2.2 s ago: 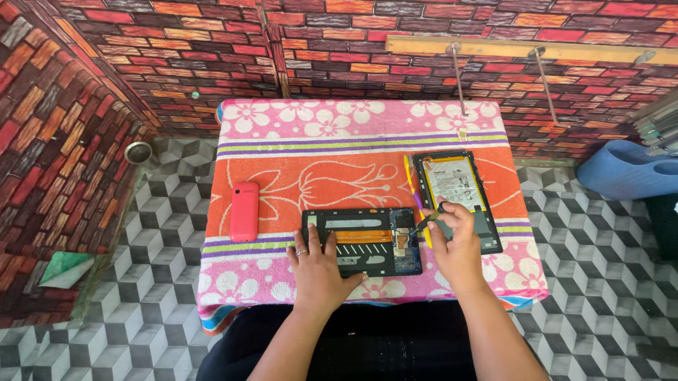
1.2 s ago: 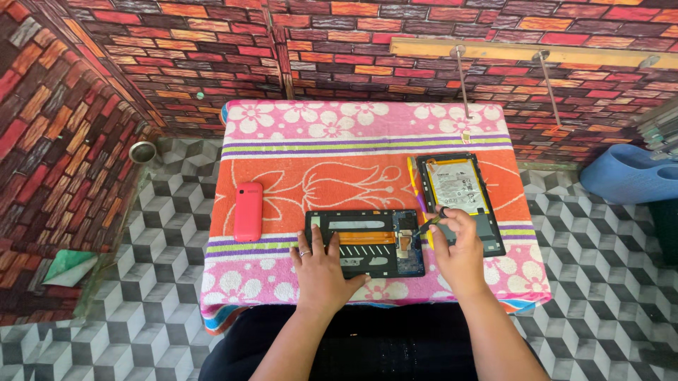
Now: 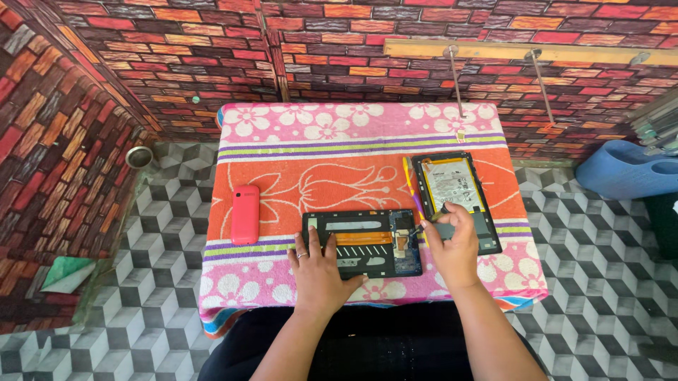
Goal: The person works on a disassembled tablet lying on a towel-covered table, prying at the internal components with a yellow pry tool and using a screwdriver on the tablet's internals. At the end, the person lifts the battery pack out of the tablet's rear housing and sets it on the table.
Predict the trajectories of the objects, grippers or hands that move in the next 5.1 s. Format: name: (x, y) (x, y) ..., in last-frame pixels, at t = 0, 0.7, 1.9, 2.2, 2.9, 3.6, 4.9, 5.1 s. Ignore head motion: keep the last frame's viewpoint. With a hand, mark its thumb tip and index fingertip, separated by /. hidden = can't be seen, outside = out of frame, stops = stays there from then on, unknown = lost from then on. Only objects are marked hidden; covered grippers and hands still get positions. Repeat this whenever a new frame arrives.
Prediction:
black and yellow screwdriver: (427, 223) (422, 221) (470, 205) (418, 209) (415, 220) stops
yellow-edged battery pack: (451, 185) (451, 185) (451, 185) (451, 185) (451, 188) (477, 189) (378, 198) (367, 209)
left hand: (364, 279)/(329, 231) (364, 280)/(329, 231) (365, 281)/(330, 234) (364, 281)/(330, 233) (359, 283)/(327, 233) (357, 281)/(323, 232) (319, 251)/(320, 245) (320, 251)/(319, 244)
right hand: (424, 223)/(449, 203) (426, 228)/(438, 207) (464, 215)/(505, 191) (415, 230)/(416, 215) (456, 220)/(469, 205) (507, 212)/(506, 198) (416, 225)/(410, 213) (400, 234)/(395, 223)

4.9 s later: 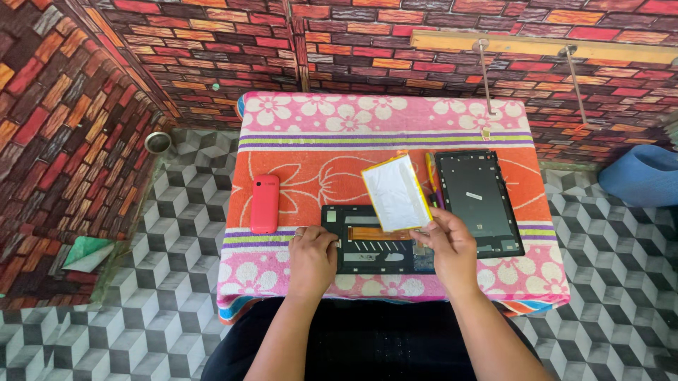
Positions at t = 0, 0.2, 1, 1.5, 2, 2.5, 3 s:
yellow-edged battery pack: (396, 194) (385, 204) (365, 223) (406, 240) (379, 237) stops
left hand: (333, 243)/(334, 238) (333, 244)/(333, 237) (334, 228)/(330, 226) (350, 236)/(343, 219) (333, 242)/(332, 235) (335, 246)/(336, 235) (359, 278)/(341, 236)
right hand: (432, 222)/(427, 210) (416, 231)/(412, 219) (384, 261)/(384, 241) (438, 249)/(445, 229) (400, 263)/(405, 246) (418, 248)/(417, 236) (423, 244)/(422, 223)

